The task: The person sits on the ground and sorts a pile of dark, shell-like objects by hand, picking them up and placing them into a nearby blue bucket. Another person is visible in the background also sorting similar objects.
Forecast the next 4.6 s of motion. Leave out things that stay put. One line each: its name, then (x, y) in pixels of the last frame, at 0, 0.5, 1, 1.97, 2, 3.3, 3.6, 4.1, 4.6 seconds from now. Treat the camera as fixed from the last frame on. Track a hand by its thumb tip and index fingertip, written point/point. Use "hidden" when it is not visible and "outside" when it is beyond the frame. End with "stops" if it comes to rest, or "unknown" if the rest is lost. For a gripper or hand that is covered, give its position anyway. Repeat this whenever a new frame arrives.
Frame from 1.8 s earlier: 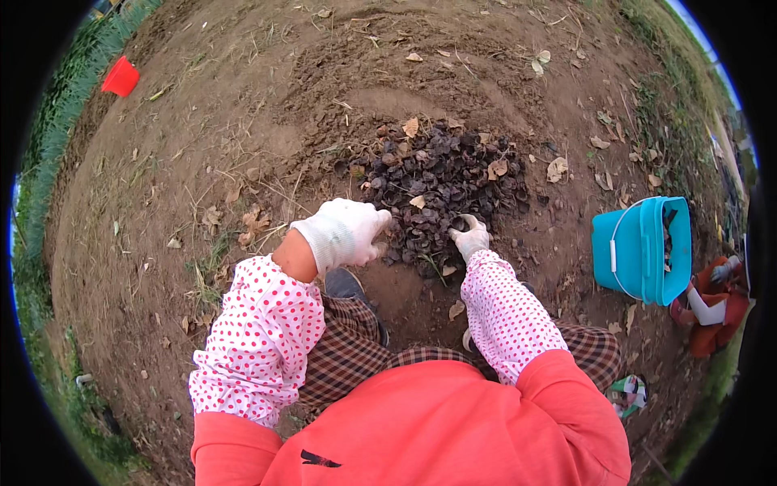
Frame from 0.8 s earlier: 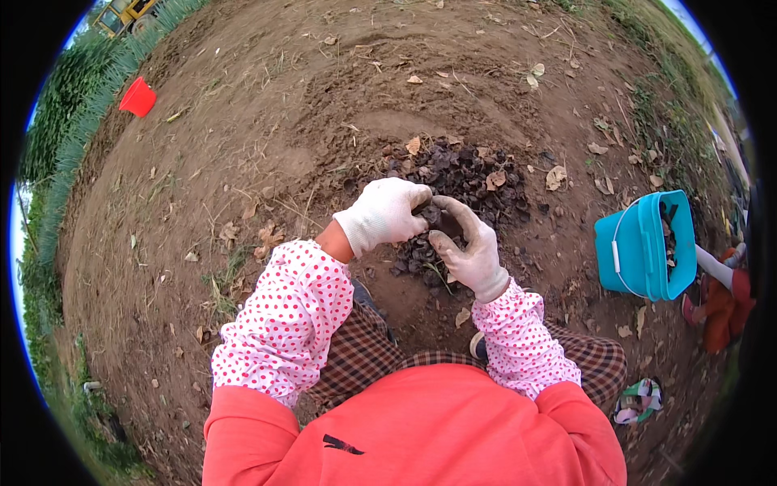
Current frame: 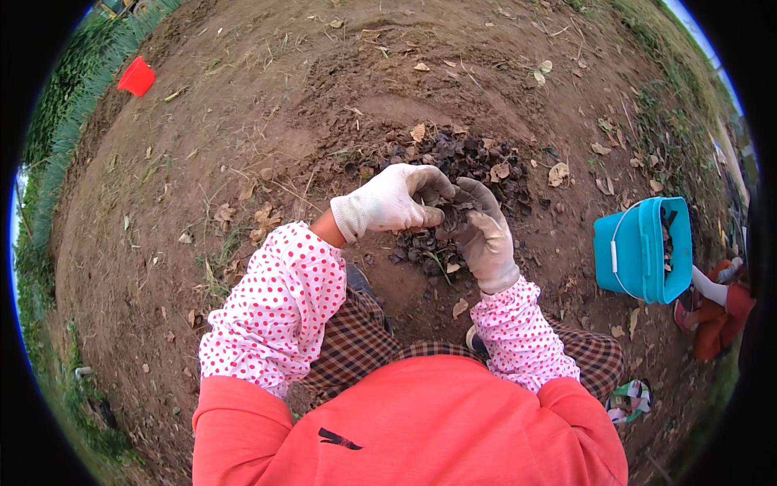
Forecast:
handful of dark walnuts: (456, 215) (497, 219) (509, 231) (492, 218) (491, 216) (459, 215) (457, 213) (455, 217) (463, 217)
left hand: (444, 219)/(453, 199) (425, 209)/(438, 194) (412, 233)/(418, 215) (421, 227)/(423, 204) (425, 227)/(430, 199) (444, 243)/(443, 209) (436, 238)/(436, 204) (439, 239)/(439, 204) (442, 232)/(450, 202)
right hand: (477, 205)/(462, 182) (515, 200)/(503, 202) (498, 232)/(507, 225) (503, 214)/(505, 197) (499, 213)/(500, 194) (447, 218)/(448, 195) (444, 214)/(447, 194) (433, 218)/(444, 197) (471, 216)/(456, 189)

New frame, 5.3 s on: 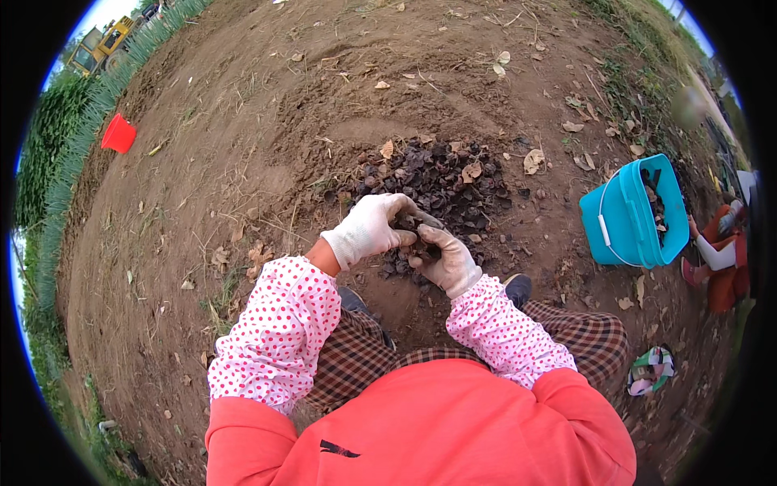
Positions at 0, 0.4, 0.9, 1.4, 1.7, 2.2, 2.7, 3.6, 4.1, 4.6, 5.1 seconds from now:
handful of dark walnuts: (419, 239) (416, 246) (597, 173) hidden hidden hidden hidden hidden hidden hidden hidden
left hand: (410, 237)/(412, 210) (404, 226)/(415, 209) (410, 223)/(412, 200) (402, 203)/(402, 188) (370, 143)/(376, 141) (350, 127)/(369, 130) (342, 127)/(352, 130) (283, 124)/(292, 123) (373, 204)/(364, 203) (335, 199)/(316, 195) (429, 217)/(404, 202)
right hand: (422, 227)/(410, 212) (416, 227)/(415, 218) (613, 162)/(607, 162) (587, 225)/(586, 227) (546, 223)/(546, 219) (499, 233)/(497, 225) (498, 219)/(495, 209) (497, 247)/(491, 228) (518, 281)/(515, 259) (520, 276)/(514, 255) (515, 281)/(509, 258)

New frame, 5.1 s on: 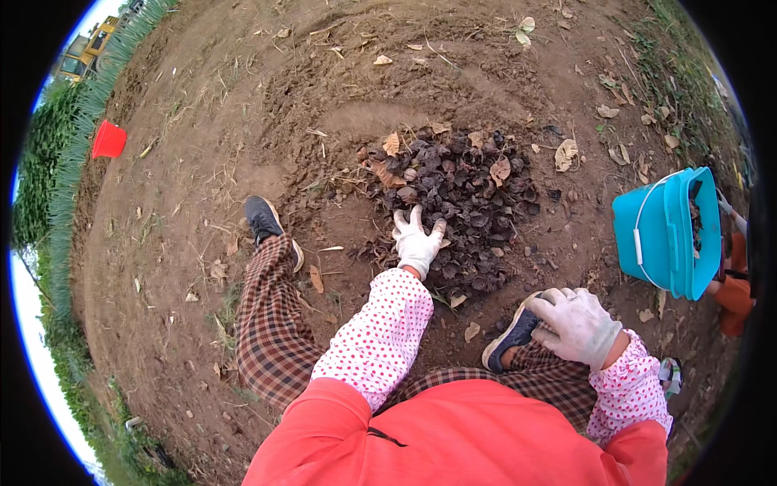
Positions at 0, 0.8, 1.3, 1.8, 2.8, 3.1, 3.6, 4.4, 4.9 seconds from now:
handful of brown walnuts: hidden hidden (376, 216) (411, 227) (497, 305) (479, 270) (517, 279) (526, 304) (579, 294)
left hand: (445, 226)/(416, 205) (442, 214)/(432, 189) (375, 203)/(373, 195) (420, 237)/(413, 222) (474, 261)/(516, 268) (457, 226)/(500, 232) (501, 268)/(532, 257) (511, 305)/(526, 272) (501, 304)/(520, 281)
right hand: (540, 336)/(537, 308) (540, 340)/(541, 313) (540, 348)/(534, 320) (531, 348)/(530, 323) (513, 315)/(511, 281) (532, 275)/(535, 249) (517, 289)/(518, 262) (520, 325)/(514, 290) (574, 288)/(567, 265)

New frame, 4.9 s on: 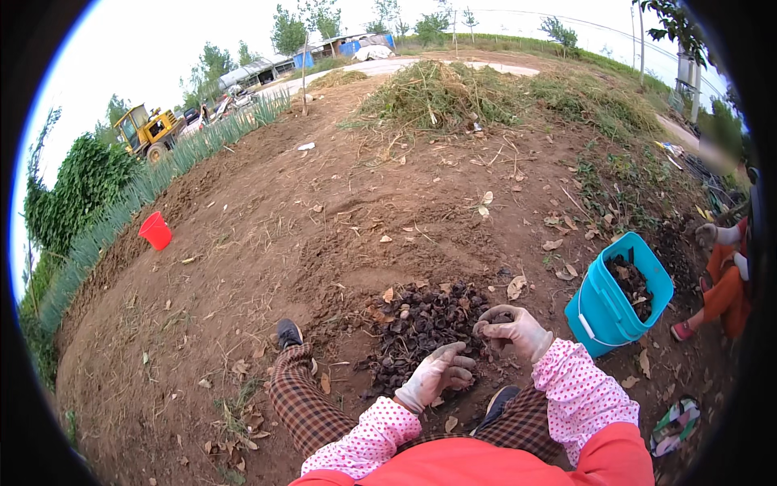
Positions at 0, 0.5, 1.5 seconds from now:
handful of brown walnuts: (498, 334) (621, 268) hidden
left hand: (447, 349)/(464, 345) (420, 354)/(430, 354) (378, 389)/(373, 389)
right hand: (489, 327)/(485, 321) (628, 253)/(625, 256) (474, 396)/(470, 384)

